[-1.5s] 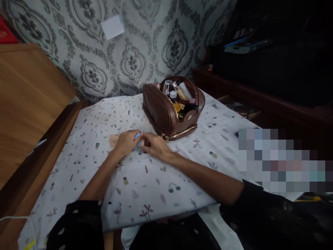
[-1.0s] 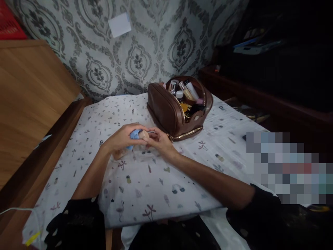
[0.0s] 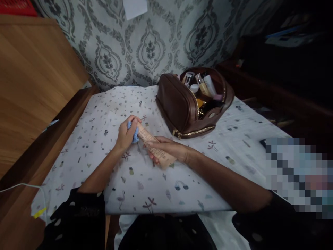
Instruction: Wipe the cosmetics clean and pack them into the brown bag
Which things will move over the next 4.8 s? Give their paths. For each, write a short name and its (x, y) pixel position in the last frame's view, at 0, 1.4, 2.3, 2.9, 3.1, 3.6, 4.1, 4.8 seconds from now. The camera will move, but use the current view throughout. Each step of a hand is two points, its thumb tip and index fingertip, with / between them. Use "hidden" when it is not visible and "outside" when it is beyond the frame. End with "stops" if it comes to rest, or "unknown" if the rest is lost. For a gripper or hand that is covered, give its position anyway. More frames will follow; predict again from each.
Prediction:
beige cosmetic tube: (153, 147) (150, 136) (146, 141) (147, 146) (146, 143) (144, 138) (145, 143) (147, 149)
blue wiping cloth: (134, 133) (121, 136) (124, 137) (124, 136) (124, 136) (123, 134) (127, 137) (124, 138)
left hand: (137, 119)/(141, 124) (129, 126)/(132, 120) (131, 122)/(131, 126) (130, 124)/(131, 124) (131, 123)/(131, 124) (124, 118)/(128, 120) (132, 124)/(133, 133) (128, 123)/(131, 129)
right hand: (146, 142)/(146, 147) (150, 139)/(147, 132) (147, 146)/(146, 139) (147, 144)/(142, 136) (144, 156)/(143, 135) (148, 149)/(144, 137) (148, 150)/(142, 137) (146, 143)/(141, 138)

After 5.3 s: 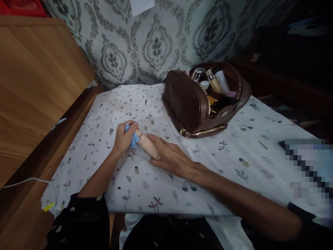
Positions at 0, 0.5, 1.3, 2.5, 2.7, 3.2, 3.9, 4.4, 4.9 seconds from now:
beige cosmetic tube: (148, 146) (150, 145) (148, 146) (146, 141) (147, 142) (150, 138) (160, 136) (157, 143) (157, 147)
blue wiping cloth: (132, 138) (130, 137) (135, 141) (140, 146) (140, 146) (141, 142) (149, 152) (141, 155) (145, 152)
left hand: (137, 122)/(137, 131) (133, 120)/(138, 128) (128, 117)/(138, 126) (136, 120)/(139, 137) (134, 121)/(137, 138) (132, 121)/(144, 130) (156, 131)/(151, 143) (152, 127)/(164, 144) (149, 125)/(156, 142)
right hand: (151, 160)/(146, 136) (149, 156)/(146, 143) (147, 149)/(146, 145) (147, 148)/(146, 138) (147, 148)/(146, 137) (152, 143)/(148, 136) (163, 124)/(163, 124) (163, 127)/(159, 125) (156, 135)/(156, 131)

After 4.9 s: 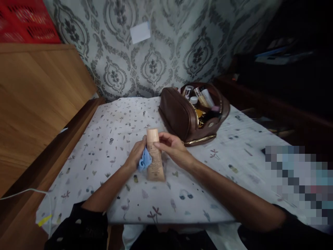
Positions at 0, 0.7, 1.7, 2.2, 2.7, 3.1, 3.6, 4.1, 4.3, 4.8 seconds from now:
beige cosmetic tube: (155, 155) (178, 155) hidden hidden hidden (240, 59) (196, 92) (194, 98) stops
blue wiping cloth: (144, 160) (163, 162) (171, 103) stops
left hand: (148, 134)/(154, 150) (185, 155)/(180, 147) (189, 90)/(180, 95) (188, 89)/(183, 94) (186, 89)/(181, 95) stops
right hand: (154, 143)/(153, 140) (191, 141)/(181, 129) unknown

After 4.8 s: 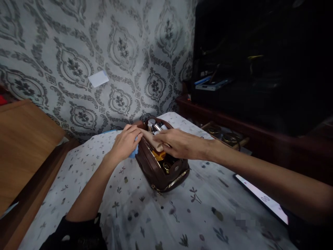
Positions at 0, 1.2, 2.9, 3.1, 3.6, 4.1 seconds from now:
blue wiping cloth: (134, 151) (136, 151) (130, 142) (128, 143) (106, 164) (88, 182)
left hand: (141, 134)/(141, 136) (135, 132)/(137, 125) (137, 127)/(144, 126) (130, 128)/(137, 121) unknown
right hand: (162, 146)/(158, 147) (156, 130)/(158, 119) (141, 144)/(144, 129) stops

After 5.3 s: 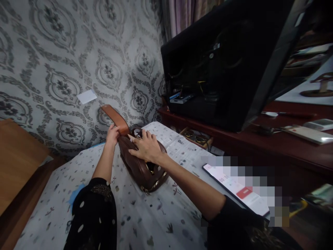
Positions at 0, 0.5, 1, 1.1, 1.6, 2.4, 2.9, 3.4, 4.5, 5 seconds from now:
left hand: (120, 127)/(118, 123) (126, 126)/(125, 121) (127, 134)/(132, 126) (127, 134)/(132, 126) (126, 135)/(132, 127) (127, 137)/(130, 127) (124, 138)/(130, 129) (119, 135)/(124, 128) (121, 131)/(120, 132) (120, 130)/(118, 130)
right hand: (128, 150)/(130, 136) (128, 150)/(131, 136) (144, 145)/(142, 136) (149, 146)/(145, 137) (162, 146)/(155, 140) (143, 154)/(146, 141) (133, 164)/(147, 146) (137, 158)/(142, 140) stops

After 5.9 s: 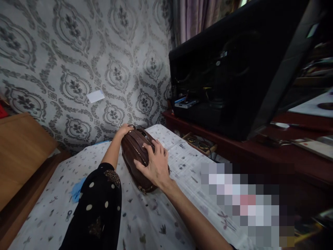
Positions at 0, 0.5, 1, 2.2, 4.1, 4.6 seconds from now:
left hand: (134, 127)/(133, 127) (133, 126)/(131, 125) (133, 125)/(131, 124) (125, 128)/(123, 128) unknown
right hand: (136, 160)/(144, 146) (136, 160)/(144, 145) (129, 154)/(139, 133) (128, 153)/(136, 137) (135, 149)/(138, 139) (136, 149)/(138, 140)

